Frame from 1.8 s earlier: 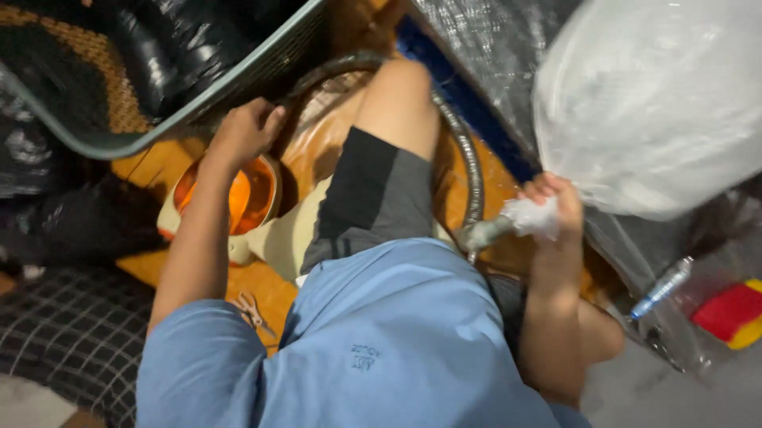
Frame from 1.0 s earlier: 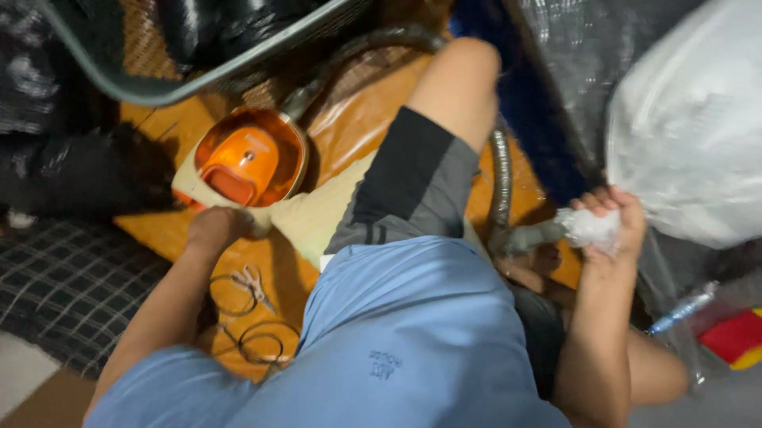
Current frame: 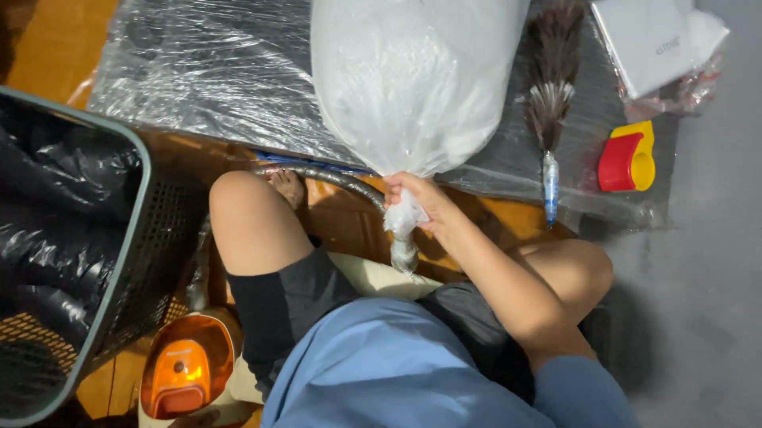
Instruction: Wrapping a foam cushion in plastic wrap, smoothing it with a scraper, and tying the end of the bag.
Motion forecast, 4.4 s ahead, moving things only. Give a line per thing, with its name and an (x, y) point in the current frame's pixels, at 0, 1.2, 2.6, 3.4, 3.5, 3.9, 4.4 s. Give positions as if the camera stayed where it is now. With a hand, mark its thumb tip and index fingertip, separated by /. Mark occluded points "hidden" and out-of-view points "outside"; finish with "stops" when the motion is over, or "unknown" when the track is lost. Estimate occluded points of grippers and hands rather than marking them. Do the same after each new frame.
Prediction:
white foam cushion in a plastic bag: (414, 77) (416, 24) (415, 21) (413, 24) stops
left hand: (165, 395)/(153, 402) (431, 55)/(391, 1) (426, 60)/(389, 15) (424, 61)/(389, 21) (424, 61)/(389, 21) (425, 61)/(389, 24) (423, 64)/(389, 28)
right hand: (388, 181)/(401, 187) (376, 188)/(387, 200) (370, 182)/(374, 194) stops

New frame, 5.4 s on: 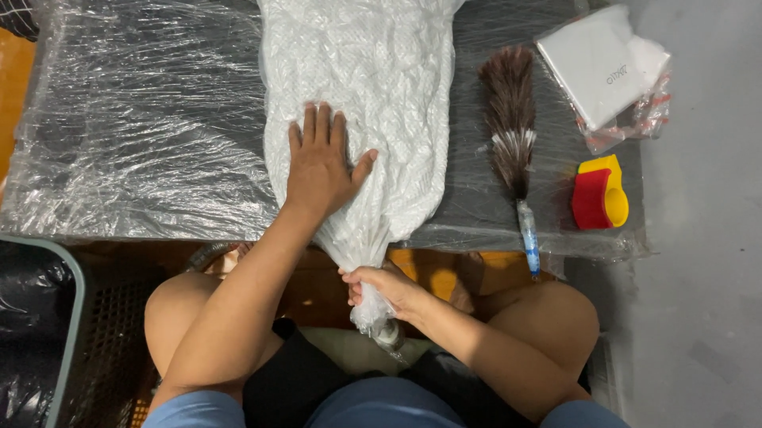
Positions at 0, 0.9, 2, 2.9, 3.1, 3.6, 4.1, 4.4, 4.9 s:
white foam cushion in a plastic bag: (358, 121) (360, 123) (360, 125) (363, 128) (371, 131) stops
left hand: (377, 152)/(339, 118) (376, 153)/(339, 121) (376, 155)/(341, 125) (376, 157)/(348, 130) (373, 159)/(355, 137) (416, 202)/(400, 156) unknown
right hand: (344, 278)/(354, 282) (344, 279)/(352, 282) (344, 280)/(351, 280) (347, 283)/(355, 286) (351, 292)/(357, 294) (348, 297)/(352, 296) stops

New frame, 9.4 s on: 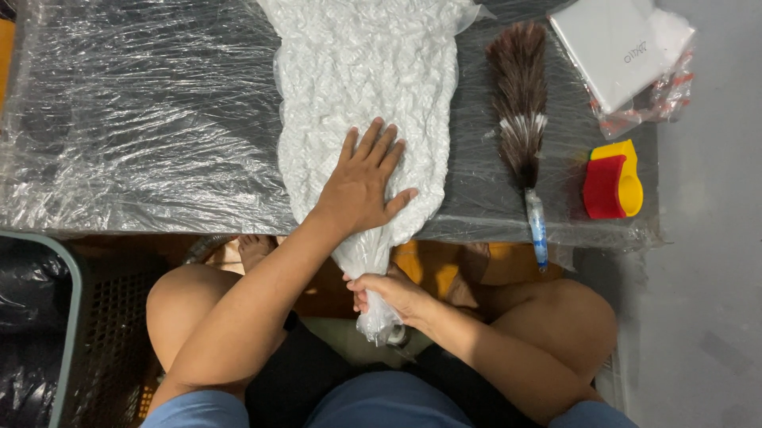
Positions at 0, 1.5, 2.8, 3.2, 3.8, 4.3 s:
white foam cushion in a plastic bag: (367, 119) (366, 120) (375, 126) (374, 112) (361, 114) (375, 149)
right hand: (350, 288)/(350, 285) (351, 286)/(354, 286) (352, 303)/(345, 291) (353, 302)/(346, 293) (358, 306)/(350, 295) (358, 304)/(355, 304)

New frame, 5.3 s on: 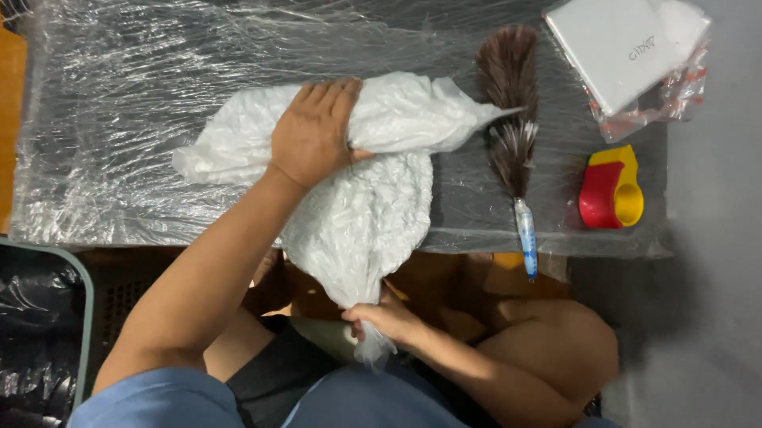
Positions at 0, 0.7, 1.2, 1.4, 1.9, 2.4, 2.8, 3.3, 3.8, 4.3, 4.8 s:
white foam cushion in a plastic bag: (355, 172) (352, 159) (349, 178) (345, 188) (345, 175) (348, 147) (338, 148) (341, 165) (346, 159) (347, 162) (347, 174)
left hand: (386, 157)/(357, 77) (367, 55)/(354, 70) (440, 153)/(404, 91) (426, 211)/(411, 113) (431, 160)/(401, 88) (431, 94)/(380, 60) (323, 28)/(285, 62) (346, 117)/(323, 75) (364, 136)/(316, 73) (349, 109)/(334, 68) (401, 116)/(358, 76)
right hand: (346, 315)/(348, 309) (347, 308)/(345, 307) (345, 308)/(343, 303) (345, 311)/(351, 309) (345, 312)/(348, 315) (351, 299)/(349, 304) (352, 304)/(348, 296) (355, 308)/(350, 302) stops

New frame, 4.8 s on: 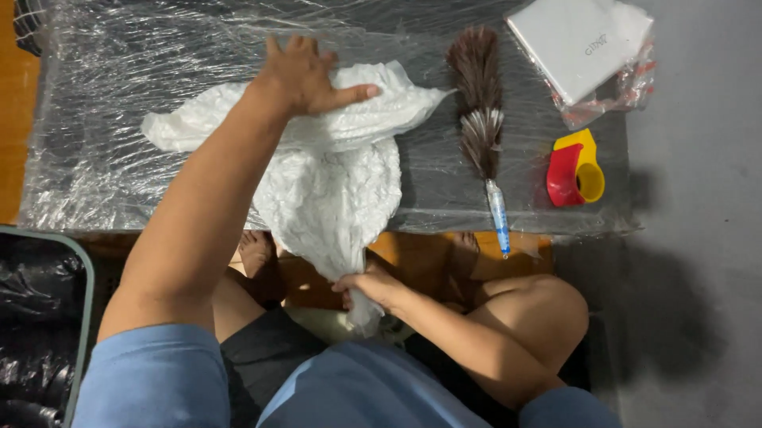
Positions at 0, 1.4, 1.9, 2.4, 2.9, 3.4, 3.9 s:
left hand: (372, 94)/(333, 59) (344, 173)/(340, 67) (344, 139)/(338, 62) (330, 104)/(337, 67) (324, 103)/(336, 66) (328, 105)/(336, 69) (333, 113)/(334, 73)
right hand: (339, 287)/(333, 281) (338, 286)/(332, 284) (341, 280)/(337, 277) (345, 281)/(338, 280) (350, 283)/(345, 283) (342, 283)/(354, 286) (344, 281)/(356, 287)

